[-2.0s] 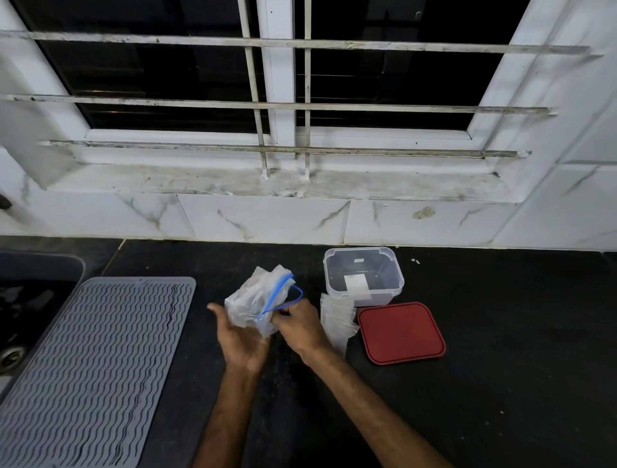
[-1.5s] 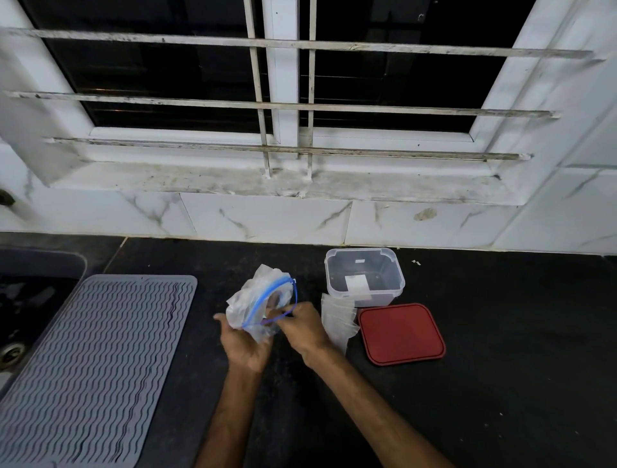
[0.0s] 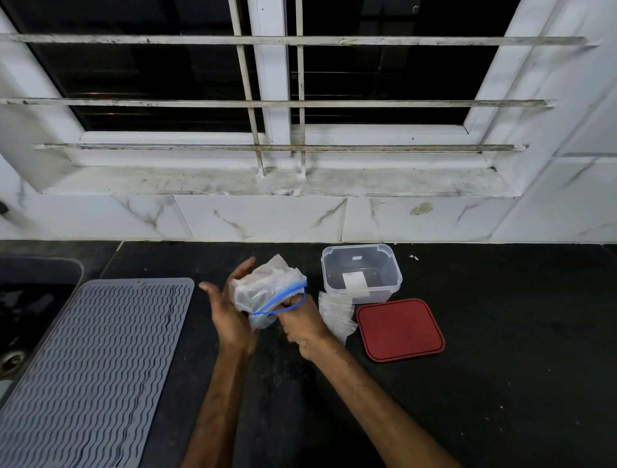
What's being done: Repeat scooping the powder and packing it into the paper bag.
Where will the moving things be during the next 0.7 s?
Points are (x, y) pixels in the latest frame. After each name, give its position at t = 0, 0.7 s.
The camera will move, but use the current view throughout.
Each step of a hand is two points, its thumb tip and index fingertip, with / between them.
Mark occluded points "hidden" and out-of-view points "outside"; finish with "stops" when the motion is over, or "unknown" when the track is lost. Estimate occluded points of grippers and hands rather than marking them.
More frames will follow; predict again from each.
clear zip bag with blue seal: (266, 290) (248, 294)
left hand: (208, 278)/(256, 263) (252, 293)/(250, 295)
right hand: (262, 295)/(268, 288) (266, 297)/(271, 304)

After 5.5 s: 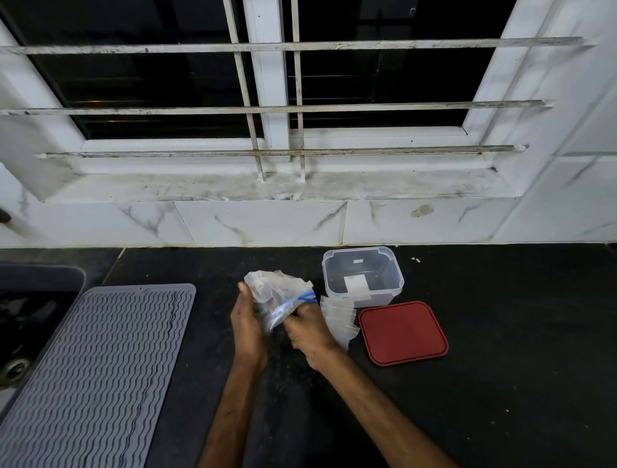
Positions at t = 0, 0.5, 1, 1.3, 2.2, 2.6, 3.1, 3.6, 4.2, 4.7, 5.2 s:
clear zip bag with blue seal: (277, 295) (260, 300) (245, 304) (262, 311) (274, 295) stops
small teal measuring scoop: hidden (263, 314) (262, 313) (302, 297) (367, 316) (372, 319) (354, 317) (352, 323) (350, 326) (358, 324) (398, 326)
right hand: (271, 310)/(267, 319) (265, 310)/(265, 324) (277, 309)/(273, 324) (315, 293)/(308, 307) (369, 313)/(363, 323) (361, 317)/(357, 327) (355, 327)/(350, 318) (359, 317)/(353, 315) (360, 319)/(354, 317) (364, 317)/(367, 336) (403, 324)/(400, 339)

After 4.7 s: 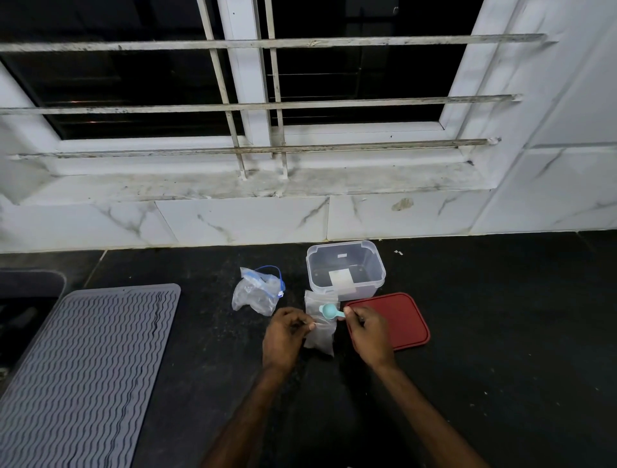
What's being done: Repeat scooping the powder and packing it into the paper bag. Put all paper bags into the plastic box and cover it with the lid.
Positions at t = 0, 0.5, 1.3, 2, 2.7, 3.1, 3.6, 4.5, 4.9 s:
small teal measuring scoop: (333, 312) (374, 315) (386, 312) stops
small white paper sachet: (320, 336) (314, 325) (321, 329) (319, 325) (319, 325) (324, 323) (309, 328) (329, 267) (324, 263)
left hand: (313, 328)/(313, 324) (305, 320)/(304, 309) (308, 319)/(301, 313) (315, 315)/(315, 313) (312, 315)/(313, 316) (316, 307)/(316, 311) (297, 319)/(299, 323) (320, 317)/(306, 304) (320, 313)/(316, 310)
right hand: (347, 308)/(350, 327) (385, 315)/(383, 329) (324, 319)/(327, 319) (311, 312)/(319, 313) (326, 316)/(324, 313) (327, 306)/(327, 303) (348, 321)/(350, 321) (343, 276)/(347, 276) (336, 247)/(341, 246)

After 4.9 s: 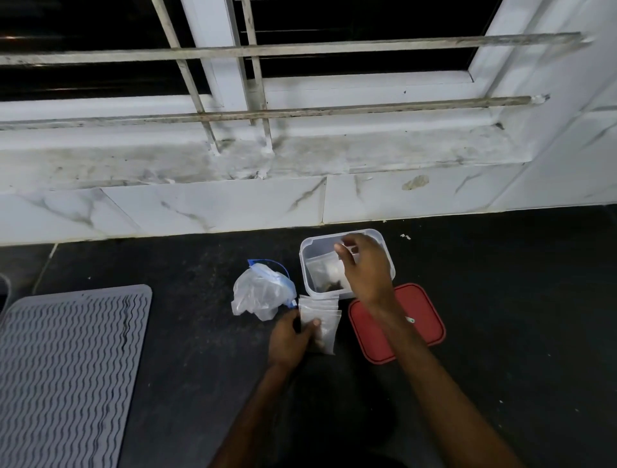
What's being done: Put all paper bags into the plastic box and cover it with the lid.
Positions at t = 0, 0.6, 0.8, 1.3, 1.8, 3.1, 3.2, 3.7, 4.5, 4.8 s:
small teal measuring scoop: (410, 320) (410, 320) (410, 320) (410, 320) (410, 320) (410, 320) (410, 320) (385, 318) (431, 306) (481, 290)
red plastic lid: (400, 323) (400, 323) (400, 323) (400, 323) (400, 323) (400, 323) (400, 323) (400, 323) (394, 332) (434, 324)
small white paper sachet: hidden (334, 308) (357, 259) (344, 270) hidden (366, 272) stops
stack of white paper sachets: (320, 322) (309, 306) (300, 305) (298, 291) (331, 255) (340, 262) (345, 265) (342, 272) stops
left hand: (319, 322)/(314, 317) (320, 308)/(313, 297) (306, 315)/(306, 304) (303, 305)/(303, 295) (337, 265)/(334, 260) (339, 270)/(323, 260) (338, 262)/(319, 241) (311, 263)/(293, 247) (313, 276)/(298, 247) (317, 265)/(301, 247)
right hand: (337, 245)/(342, 242) (341, 311)/(339, 307) (375, 260)/(371, 258) (358, 259)/(361, 250) (332, 266)/(334, 257) (382, 252)/(380, 252) (393, 257)/(390, 257) (385, 316)/(383, 311) (402, 328)/(436, 305) (459, 307)/(470, 288)

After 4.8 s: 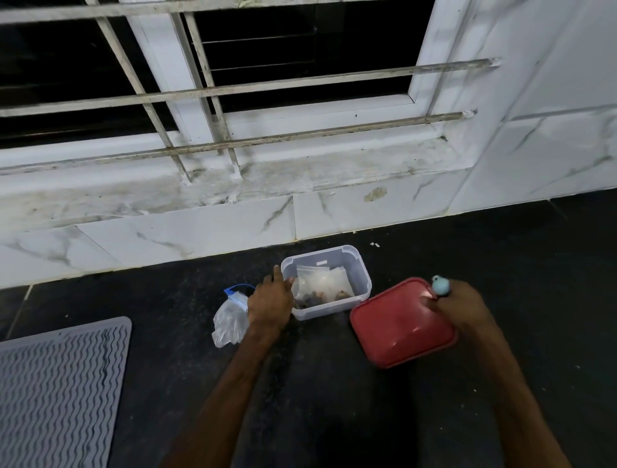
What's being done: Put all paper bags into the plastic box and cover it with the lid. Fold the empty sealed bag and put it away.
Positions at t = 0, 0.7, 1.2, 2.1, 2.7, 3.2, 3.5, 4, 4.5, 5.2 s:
small teal measuring scoop: (441, 286) (380, 284) (379, 256) (346, 257) (349, 259) (344, 266) (325, 271) (322, 267) (326, 275) (326, 275)
red plastic lid: (402, 322) (330, 283) (329, 279) (317, 276) (318, 276) (317, 281) stops
left hand: (289, 279)/(274, 264) (256, 271)/(274, 275) (291, 284)/(285, 277) (281, 277)/(267, 259) (281, 266)/(282, 254) (294, 261)/(284, 245) (311, 264)/(302, 238) (315, 272)/(301, 244) (291, 264)/(283, 238) (212, 331)/(213, 338)
right hand: (423, 303)/(432, 285) (377, 291)/(361, 287) (377, 264)/(369, 257) (355, 265)/(357, 257) (355, 268)/(359, 261) (352, 275)/(357, 258) (335, 271)/(324, 241) (330, 270)/(325, 240) (338, 272)/(334, 240) (243, 305)/(243, 300)

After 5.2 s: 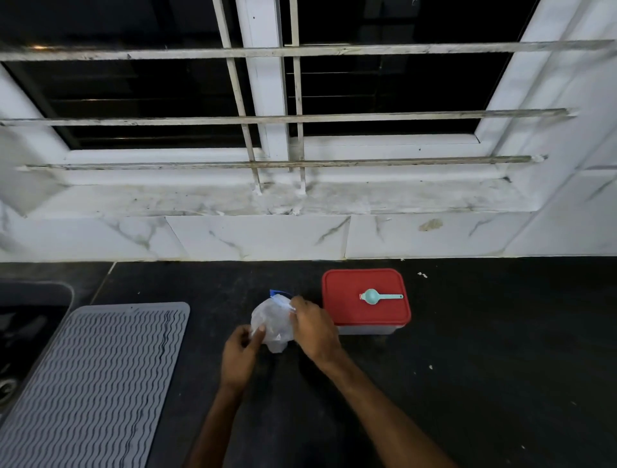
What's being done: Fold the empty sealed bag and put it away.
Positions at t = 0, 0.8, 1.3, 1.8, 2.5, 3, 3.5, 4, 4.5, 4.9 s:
clear zip bag with blue seal: (273, 321) (252, 328) (272, 337) (284, 333) (267, 336) (271, 334) (281, 361) (277, 361) (283, 347) (284, 316)
left hand: (265, 327)/(265, 335) (218, 318)/(234, 317) (249, 323)/(240, 324) (242, 341)/(244, 345) (211, 341)/(213, 340) (207, 331)/(208, 335) (267, 304)/(271, 305) (257, 303)/(257, 310) (235, 293)/(237, 296) (238, 289)/(240, 285)
right hand: (295, 309)/(295, 305) (302, 318)/(295, 325) (295, 339)/(297, 340) (333, 305)/(330, 313) (301, 343)/(302, 338) (321, 308)/(311, 310) (321, 312)/(321, 285) (298, 310)/(303, 304) (319, 303)/(319, 278) (323, 299)/(330, 275)

